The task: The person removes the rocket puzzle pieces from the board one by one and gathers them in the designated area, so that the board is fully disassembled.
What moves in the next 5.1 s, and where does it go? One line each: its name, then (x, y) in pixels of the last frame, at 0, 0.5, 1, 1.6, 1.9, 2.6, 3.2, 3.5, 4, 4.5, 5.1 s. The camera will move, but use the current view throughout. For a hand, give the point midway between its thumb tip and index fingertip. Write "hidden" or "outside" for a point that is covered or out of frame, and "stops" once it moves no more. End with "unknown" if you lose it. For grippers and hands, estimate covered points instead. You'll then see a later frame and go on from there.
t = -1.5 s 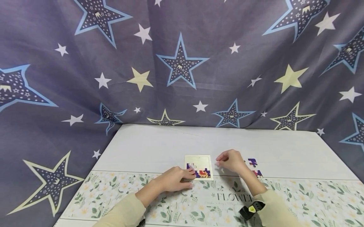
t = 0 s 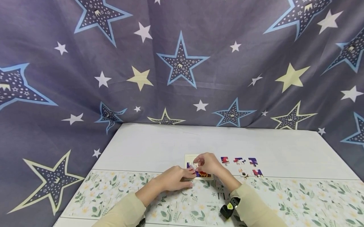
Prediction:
white and purple puzzle piece: (191, 166) (191, 165) (191, 165) (191, 164) (191, 164) (198, 162) (208, 165) (215, 166) (222, 169) (226, 170) (227, 171)
right hand: (191, 166) (191, 165) (189, 164) (189, 163) (189, 162) (196, 160) (207, 162) (213, 164) (220, 167) (224, 167) (226, 168)

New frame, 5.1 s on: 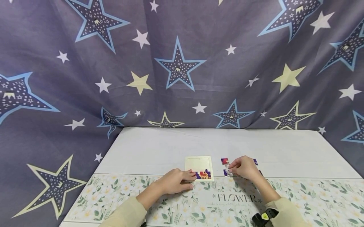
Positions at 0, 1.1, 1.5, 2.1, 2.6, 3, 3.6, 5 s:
right hand: (226, 169) (222, 167) (208, 169) (200, 171) (199, 171) (199, 170) (198, 168) (205, 169)

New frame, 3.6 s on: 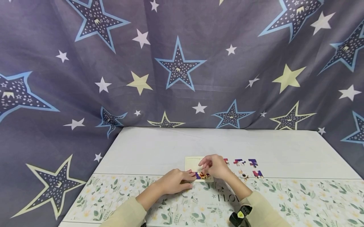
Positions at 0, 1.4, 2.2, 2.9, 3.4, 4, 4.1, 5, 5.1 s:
orange and purple corner puzzle piece: (205, 175) (209, 175) (232, 181) (250, 186) (259, 188) (265, 188) stops
right hand: (198, 168) (205, 169) (226, 174) (243, 179) (252, 182) (257, 181) (257, 181) (223, 168) (218, 168)

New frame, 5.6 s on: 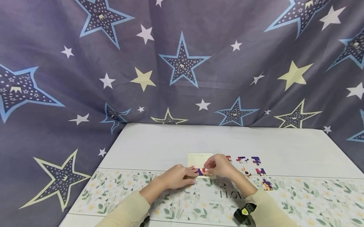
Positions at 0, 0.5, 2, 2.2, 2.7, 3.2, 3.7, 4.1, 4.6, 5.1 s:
purple and red puzzle piece: (201, 172) (201, 172) (201, 171) (201, 170) (200, 170) (200, 171) (200, 171) (205, 171) (212, 172) (223, 174)
right hand: (202, 169) (200, 171) (200, 171) (200, 170) (197, 168) (198, 169) (199, 169) (204, 169) (211, 170) (222, 171)

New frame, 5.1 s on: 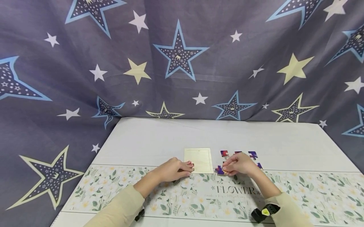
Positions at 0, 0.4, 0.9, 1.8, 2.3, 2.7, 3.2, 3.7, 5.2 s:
purple and red puzzle piece: (221, 170) (230, 172) (243, 178) (248, 179) stops
left hand: (189, 171) (188, 172) (189, 172) (190, 169) (189, 164) (186, 159) stops
right hand: (219, 167) (229, 170) (240, 173) (246, 174) (239, 171) (228, 168) (210, 167) (195, 168) (188, 163)

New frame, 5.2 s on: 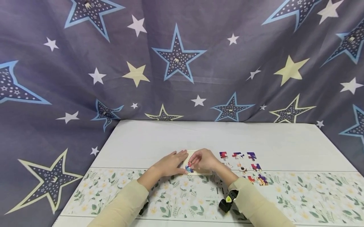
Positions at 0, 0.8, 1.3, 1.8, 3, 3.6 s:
blue and red corner puzzle piece: (189, 168) (189, 169) (189, 169) (189, 169) (206, 174) (223, 178)
right hand: (188, 165) (185, 164) (185, 164) (185, 166) (201, 168) (218, 172)

